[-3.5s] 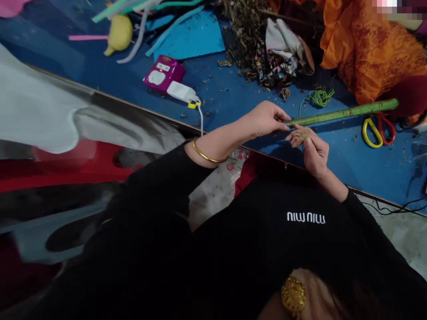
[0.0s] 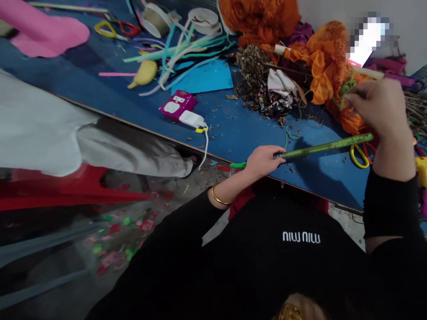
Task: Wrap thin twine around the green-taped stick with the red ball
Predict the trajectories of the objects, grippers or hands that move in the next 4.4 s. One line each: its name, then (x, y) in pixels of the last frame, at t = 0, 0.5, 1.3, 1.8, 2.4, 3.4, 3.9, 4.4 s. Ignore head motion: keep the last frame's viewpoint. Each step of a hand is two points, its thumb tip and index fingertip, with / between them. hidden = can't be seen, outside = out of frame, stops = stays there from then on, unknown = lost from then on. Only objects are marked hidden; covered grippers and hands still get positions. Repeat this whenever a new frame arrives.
green-taped stick with red ball: (319, 148) (323, 139) (321, 145) (319, 144) (325, 146) (317, 148) stops
bundle of thin green twine: (347, 89) (350, 112) (335, 130) (335, 132) (336, 133) (334, 133) (356, 113) (378, 93)
left hand: (282, 160)/(286, 156) (283, 149)/(288, 147) (282, 153)/(283, 147) (282, 153)/(283, 149) (281, 155)/(282, 150) (282, 157)/(285, 150) (281, 158)/(285, 152) (281, 160)/(285, 154)
right hand: (347, 92)/(349, 92) (278, 158)/(280, 150) (294, 163)/(291, 176) (304, 156)/(300, 170) (281, 107)/(282, 124) (309, 153)/(317, 163) unknown

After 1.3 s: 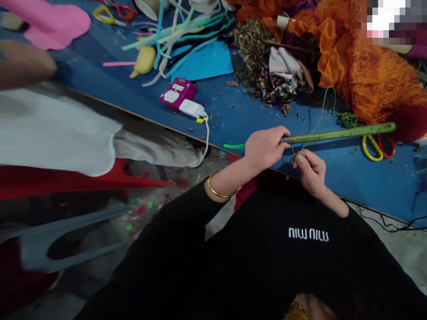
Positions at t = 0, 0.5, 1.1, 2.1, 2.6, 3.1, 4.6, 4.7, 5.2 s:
bundle of thin green twine: (346, 118) (345, 120) (346, 122) (344, 121) (372, 97) (403, 69) (310, 108) stops
left hand: (285, 144)/(287, 137) (286, 144)/(286, 139) (284, 146)/(286, 141) (286, 148)/(289, 141) (285, 149)/(289, 143) (284, 151)/(289, 145) (288, 148)/(287, 150) (286, 148)/(287, 152) (285, 148)/(287, 145)
right hand: (297, 156)/(293, 169) (308, 148)/(303, 163) (283, 91)/(284, 111) (314, 144)/(323, 155) unknown

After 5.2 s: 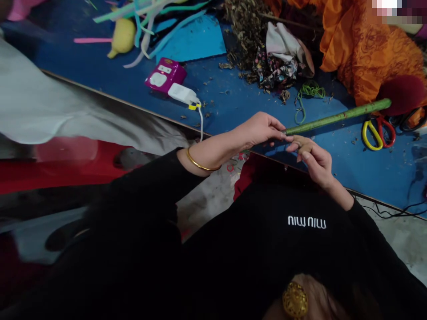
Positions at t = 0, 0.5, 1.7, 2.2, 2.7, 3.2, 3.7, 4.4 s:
green-taped stick with red ball: (330, 120) (330, 127) (331, 126) (340, 72) (344, 67) (352, 80) (332, 106) (328, 119)
bundle of thin green twine: (310, 92) (310, 92) (310, 94) (314, 98) (397, 124) (424, 165) (393, 162) (389, 163)
left hand: (285, 137)/(287, 134) (283, 142)/(289, 135) (287, 142)/(289, 136) (274, 123)/(273, 114) (276, 125)/(277, 115) (283, 127)/(286, 118) (283, 135)/(287, 126) (282, 137)/(282, 136)
right hand: (301, 151)/(297, 162) (304, 142)/(301, 156) (315, 166)/(310, 179) (358, 162)/(358, 168) (406, 123)/(419, 121) (290, 136)/(290, 142) (292, 138)/(291, 152) (285, 120)/(284, 134)

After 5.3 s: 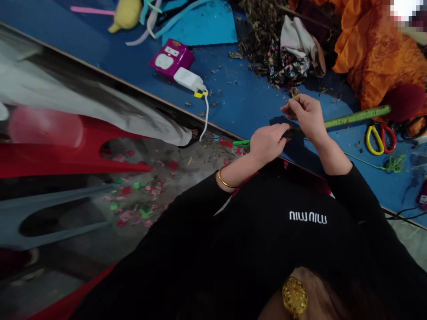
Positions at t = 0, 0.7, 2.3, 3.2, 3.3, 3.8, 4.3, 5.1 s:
green-taped stick with red ball: (331, 124) (327, 125) (325, 127) (329, 125) (328, 125) (336, 116) (335, 117) (331, 123)
bundle of thin green twine: (394, 164) (403, 164) hidden (342, 109) (338, 95) (345, 99) (354, 103) (345, 102)
left hand: (284, 137)/(290, 129) (287, 138)/(292, 131) (285, 139)/(290, 134) (286, 138)/(289, 133) (286, 138)/(289, 132) (290, 127)/(292, 124) (290, 128)/(291, 123) (287, 138)/(290, 132)
right hand: (283, 95)/(286, 109) (341, 98)/(343, 93) unknown

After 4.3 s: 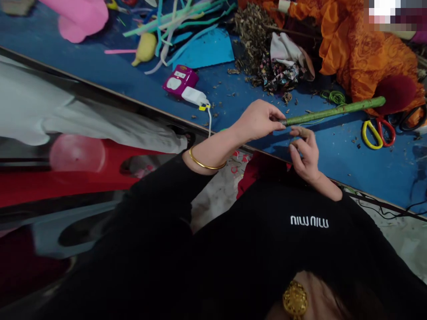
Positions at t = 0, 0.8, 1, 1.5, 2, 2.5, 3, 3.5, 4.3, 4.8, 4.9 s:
green-taped stick with red ball: (326, 114) (324, 121) (324, 119) (327, 120) (327, 122) (324, 124) (321, 125) (321, 126) (327, 116) (326, 119) (326, 119)
bundle of thin green twine: (334, 97) (327, 98) (326, 96) (330, 98) (332, 96) (332, 95) hidden hidden (308, 106) (306, 104) (304, 104)
left hand: (284, 129)/(285, 124) (283, 139)/(286, 133) (282, 137)/(286, 132) (280, 139)/(284, 132) (281, 141)/(287, 130) (282, 141)/(287, 133) (283, 141)/(286, 134) (284, 143)/(288, 136) (288, 135)/(287, 134) (287, 139)/(288, 135) (287, 139)/(288, 136)
right hand: (290, 144)/(288, 152) (301, 133)/(300, 151) (302, 122)/(300, 142) (280, 88)/(281, 103) (279, 96)/(280, 108) (291, 99)/(298, 112) unknown

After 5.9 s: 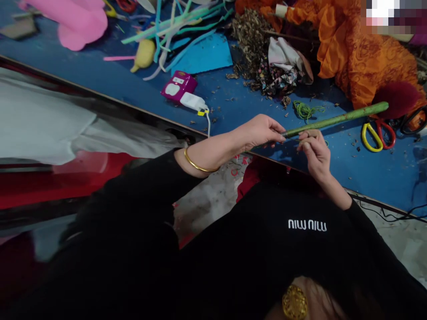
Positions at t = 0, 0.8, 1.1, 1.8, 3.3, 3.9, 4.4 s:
green-taped stick with red ball: (327, 123) (331, 127) (334, 130) (347, 127) (331, 117) (321, 126) (323, 126)
bundle of thin green twine: (304, 110) (302, 111) (303, 110) (303, 110) (299, 111) (297, 107) (298, 104)
left hand: (283, 142)/(287, 138) (284, 141)/(289, 118) (286, 141)/(293, 124) (293, 147)/(292, 128) (290, 147)/(291, 147) (281, 146)/(283, 144) (278, 145)/(280, 142)
right hand: (301, 142)/(295, 152) (326, 128)/(316, 149) (319, 124)/(314, 143) (321, 121)/(318, 136) (300, 149)/(298, 163) (280, 128)/(290, 137) (274, 115)/(281, 127)

